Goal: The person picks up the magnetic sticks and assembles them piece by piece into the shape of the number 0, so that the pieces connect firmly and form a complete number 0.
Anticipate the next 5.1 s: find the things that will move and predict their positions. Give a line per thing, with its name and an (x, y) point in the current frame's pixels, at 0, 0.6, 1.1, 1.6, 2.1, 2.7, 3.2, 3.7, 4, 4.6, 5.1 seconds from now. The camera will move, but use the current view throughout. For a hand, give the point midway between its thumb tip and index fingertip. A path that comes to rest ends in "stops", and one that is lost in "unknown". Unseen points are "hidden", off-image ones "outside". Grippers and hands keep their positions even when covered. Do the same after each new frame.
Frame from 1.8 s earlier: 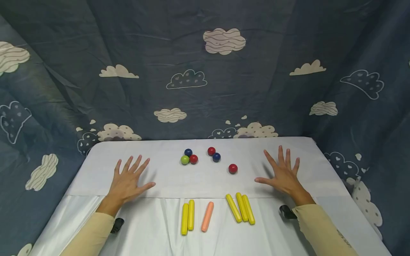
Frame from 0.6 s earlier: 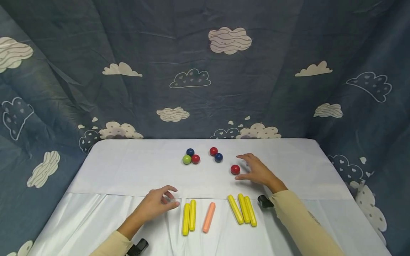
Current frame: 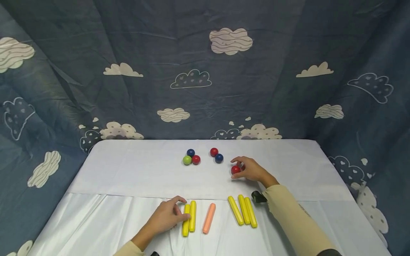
yellow magnetic stick: (186, 220) (186, 220) (184, 221) (180, 208) (194, 179) (202, 170) (203, 166) stops
red magnetic ball: (236, 170) (236, 169) (236, 170) (236, 170) (236, 170) (236, 170) (236, 171) (237, 170) (234, 169) (219, 169) (219, 164)
left hand: (195, 208) (196, 211) (195, 212) (190, 202) (203, 179) (210, 171) (211, 167) (211, 165) stops
right hand: (236, 169) (237, 170) (237, 170) (237, 171) (238, 171) (238, 171) (238, 171) (239, 171) (236, 169) (223, 168) (223, 164)

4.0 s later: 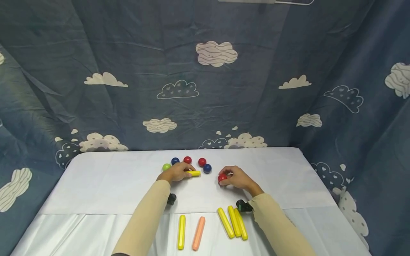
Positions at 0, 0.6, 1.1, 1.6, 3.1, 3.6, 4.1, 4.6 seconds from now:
red magnetic ball: (222, 178) (208, 178) (208, 174) stops
green magnetic ball: (167, 167) (167, 167) (167, 167) (167, 167) (169, 170) (168, 170) (168, 173) (172, 175)
left hand: (200, 173) (199, 173) (199, 173) (200, 174) (175, 166) (175, 169) (176, 172) (179, 174)
right hand: (225, 178) (211, 178) (212, 173) stops

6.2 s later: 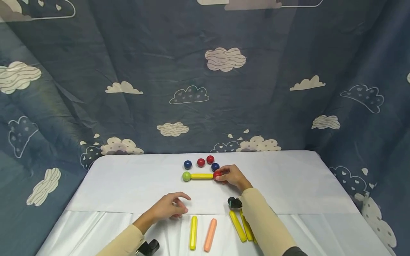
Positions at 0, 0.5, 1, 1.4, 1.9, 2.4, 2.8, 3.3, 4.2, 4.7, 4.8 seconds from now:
yellow magnetic stick: (193, 233) (193, 233) (192, 232) (191, 231) (188, 219) (185, 199) (182, 192) stops
left hand: (196, 203) (204, 225) (204, 227) (202, 225) (197, 210) (191, 195) (187, 188) (189, 188) (189, 188) (187, 173) (188, 169)

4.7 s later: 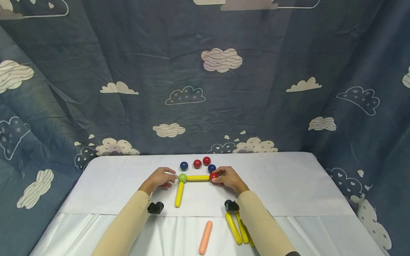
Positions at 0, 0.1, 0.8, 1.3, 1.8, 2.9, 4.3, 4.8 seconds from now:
blue magnetic ball: (184, 166) (184, 166) (184, 166) (182, 166) (175, 164) (174, 192) (174, 210) (174, 208)
left hand: (183, 174) (184, 171) (191, 163) (191, 165) (183, 164) (186, 193) (183, 210) (183, 208)

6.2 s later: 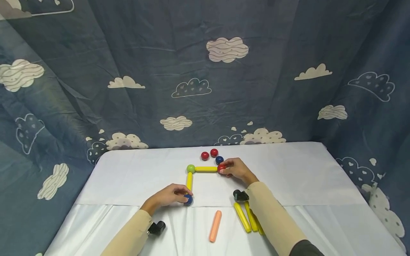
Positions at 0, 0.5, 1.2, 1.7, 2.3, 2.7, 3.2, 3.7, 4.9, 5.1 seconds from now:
peach magnetic stick: (215, 226) (215, 226) (215, 226) (214, 230) (199, 224) (198, 223) (197, 223) (190, 226) (185, 219) (185, 220)
right hand: (226, 168) (228, 169) (221, 214) (219, 229) (205, 225) (201, 221) (198, 222) (194, 221) (190, 215) (190, 216)

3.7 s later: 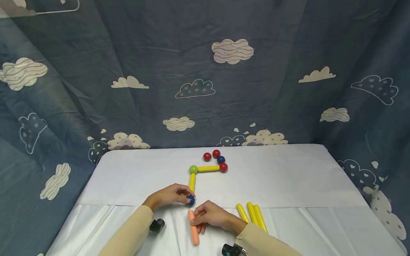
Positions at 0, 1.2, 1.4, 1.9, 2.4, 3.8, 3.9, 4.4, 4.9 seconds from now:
peach magnetic stick: (193, 228) (188, 220) stops
red magnetic ball: (207, 156) (207, 156) (207, 156) (207, 156) (207, 156) (200, 159) (199, 159) (198, 166) (191, 200)
right hand: (197, 223) (193, 216) (194, 217) (202, 203) (214, 165) (204, 160) (204, 159) (202, 165) (195, 201)

